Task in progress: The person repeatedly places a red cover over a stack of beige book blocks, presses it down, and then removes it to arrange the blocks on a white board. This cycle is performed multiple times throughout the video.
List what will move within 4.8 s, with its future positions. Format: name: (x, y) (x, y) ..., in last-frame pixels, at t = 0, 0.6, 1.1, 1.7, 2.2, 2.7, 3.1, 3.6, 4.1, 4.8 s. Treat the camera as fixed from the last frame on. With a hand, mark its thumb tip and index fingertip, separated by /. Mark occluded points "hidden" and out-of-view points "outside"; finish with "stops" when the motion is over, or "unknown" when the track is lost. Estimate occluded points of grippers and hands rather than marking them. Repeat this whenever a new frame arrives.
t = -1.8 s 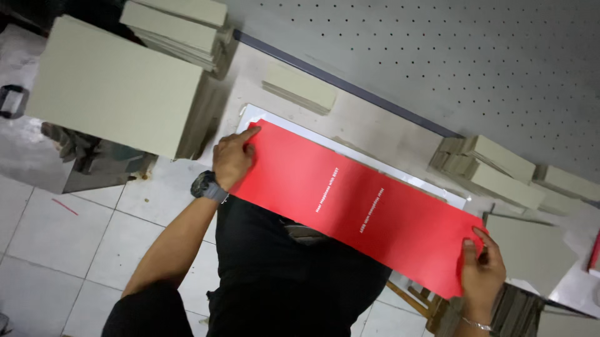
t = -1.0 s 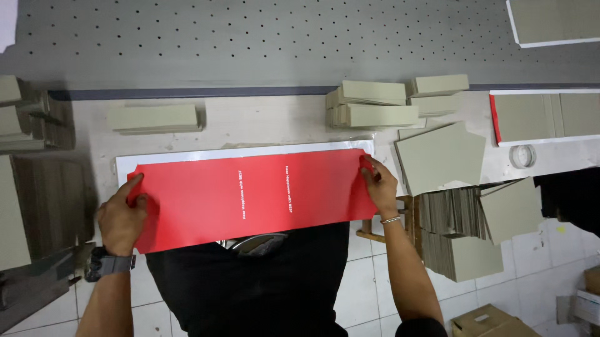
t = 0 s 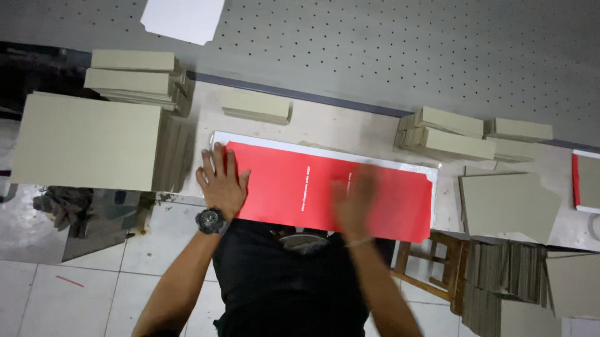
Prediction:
red cover sheet with white back: (326, 192) (323, 190) (325, 192) (324, 190) (321, 190) (441, 101) (584, 101) stops
narrow greyboard strip: hidden hidden hidden hidden hidden hidden hidden hidden (256, 96) (281, 111)
narrow greyboard strip: hidden hidden hidden hidden hidden hidden hidden hidden (261, 107) (340, 190)
left hand: (249, 171)/(231, 153) (245, 171)/(230, 151) (245, 172)/(232, 153) (255, 193)/(237, 165) (219, 209)/(228, 188) (323, 29)/(302, 4) (337, 72)/(340, 52) (241, 127)/(238, 118) (240, 113)/(233, 94) (277, 129)/(271, 111)
right hand: (337, 172)/(356, 159) (380, 190)/(404, 174) (297, 180)/(319, 158) (348, 217)/(378, 189) (428, 228)/(427, 217) outside (535, 109)/(550, 94) (277, 119)/(280, 94) (279, 112)/(283, 94) (336, 216)/(352, 202)

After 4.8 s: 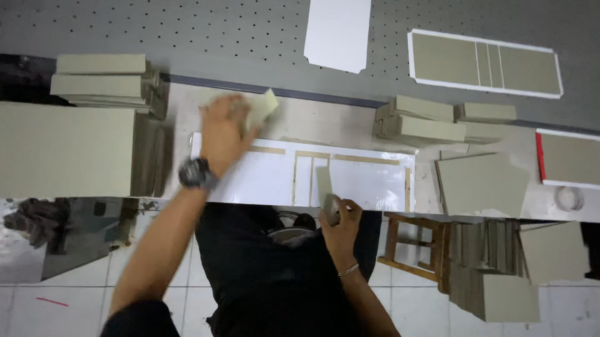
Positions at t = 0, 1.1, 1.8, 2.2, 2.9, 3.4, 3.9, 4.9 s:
narrow greyboard strip: (260, 110) (303, 186) (306, 180) stops
narrow greyboard strip: (324, 183) (321, 186) (324, 183) (324, 183) (324, 183) (324, 183) (324, 183) (319, 171)
large greyboard panel: hidden hidden (499, 183) (483, 183) (545, 272) (573, 323) (389, 208) (368, 185)
large greyboard panel: hidden hidden hidden hidden (471, 178) (483, 201) (259, 176) (249, 180)
left hand: (258, 127)/(250, 110) (310, 201)/(306, 160) (378, 206)/(383, 170) (433, 198)/(442, 183) (452, 209)/(458, 190) (448, 201)/(481, 206) (238, 208)/(264, 201) (229, 209)/(247, 201)
right hand: (322, 209)/(336, 194) (316, 188)/(321, 168) (426, 204)/(452, 189) (470, 210)/(476, 191) (517, 294)/(514, 290) (532, 329)/outside (378, 228)/(367, 217) (302, 199)/(303, 175)

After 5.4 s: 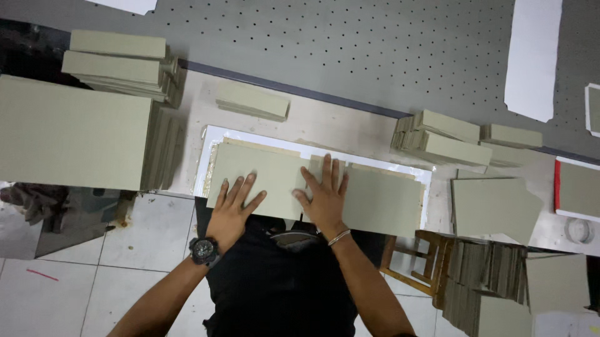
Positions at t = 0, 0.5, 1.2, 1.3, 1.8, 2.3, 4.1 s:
red cover sheet with white back: (124, 5) (124, 5) (124, 5) (124, 5) outside outside (402, 237)
narrow greyboard strip: (324, 186) (315, 192) (333, 195) (333, 195) (333, 195) (333, 195) hidden
large greyboard panel: (256, 181) (254, 182) (266, 185) (267, 184) (241, 172) stops
left hand: (247, 208)/(267, 192) (306, 194)/(308, 168) (322, 192)/(331, 170) (322, 187)/(329, 165) (288, 163)/(293, 153) (278, 155)/(279, 148) (258, 181)/(242, 169)
right hand: (293, 191)/(303, 169) (315, 185)/(322, 167) (348, 194)/(358, 176) (349, 193)/(358, 176) (334, 145)/(349, 121) (236, 52)/(237, 11) (558, 258)/(569, 230)

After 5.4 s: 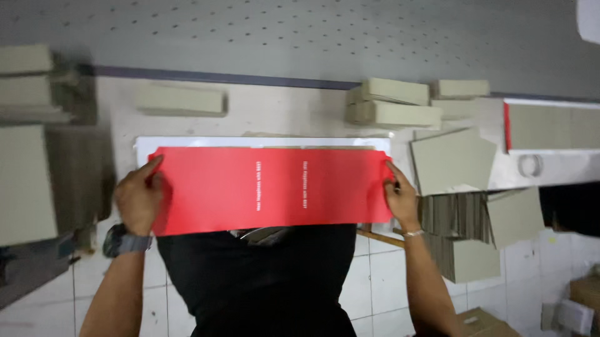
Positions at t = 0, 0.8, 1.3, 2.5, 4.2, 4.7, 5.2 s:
red cover sheet with white back: (277, 187) (297, 179) (284, 189) (301, 205) hidden (353, 47) (353, 47)
left hand: (157, 176)/(160, 156) (155, 173)/(155, 155) (189, 170)/(165, 156) (185, 178)/(159, 157) unknown
right hand: (387, 184)/(387, 164) (383, 176)/(381, 155) (321, 165)/(341, 146) (251, 174)/(268, 147) (465, 12)/outside (397, 119)/(403, 87) (412, 116)/(414, 95)

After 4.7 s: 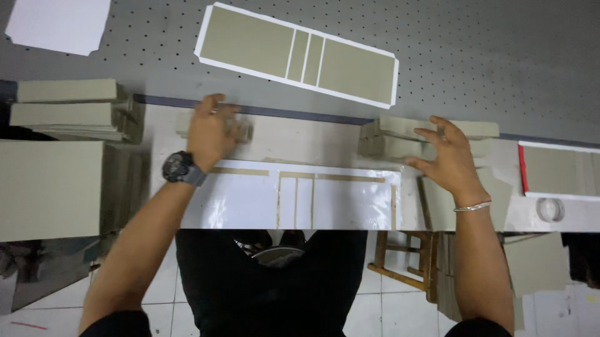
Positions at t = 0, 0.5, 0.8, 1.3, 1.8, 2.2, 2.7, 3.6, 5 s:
narrow greyboard strip: hidden (409, 141) (387, 163) (336, 205) (307, 149) stops
narrow greyboard strip: hidden hidden hidden (287, 223) (288, 225) (297, 235) (285, 218) (288, 211) (290, 210)
narrow greyboard strip: hidden hidden hidden (289, 222) (291, 225) (298, 235) (301, 222) (305, 212) (306, 211)
large greyboard panel: hidden hidden hidden hidden hidden hidden hidden (464, 207) (553, 275)
left hand: (238, 125)/(238, 109) (311, 155)/(315, 141) (348, 198)/(347, 184) (286, 218)/(283, 224) (284, 222)/(284, 232) (292, 228)/(290, 238) (282, 212)/(273, 215) (295, 220)/(291, 184) (450, 238)/(452, 206)
right hand: (408, 159)/(414, 130) (423, 157)/(425, 138) (382, 183)/(392, 181) (334, 208)/(334, 207) (298, 221)/(298, 220) (303, 239)/(306, 240) (307, 228)/(308, 238) (303, 210)/(309, 191) (515, 299)/(516, 299)

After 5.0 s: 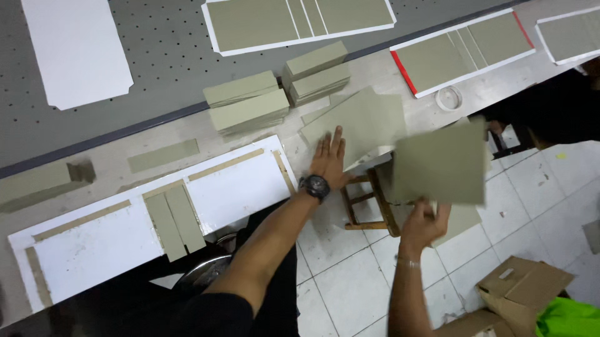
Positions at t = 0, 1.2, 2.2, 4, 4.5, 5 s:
red cover sheet with white back: (78, 49) (78, 49) (78, 49) hidden (231, 105) (225, 198)
large greyboard panel: (440, 164) (251, 199) (247, 187) (247, 187) (247, 187) hidden
large greyboard panel: (345, 128) (92, 259) (99, 247) (94, 248) (54, 260) (54, 260)
left hand: (354, 172)/(342, 140) (80, 302)/(100, 281) (93, 286)/(110, 267) (133, 271)/(123, 247) (109, 249)/(92, 228) (68, 253)/(42, 255)
right hand: (426, 202)/(425, 202) (267, 216)/(273, 218) (155, 155)/(174, 127) unknown

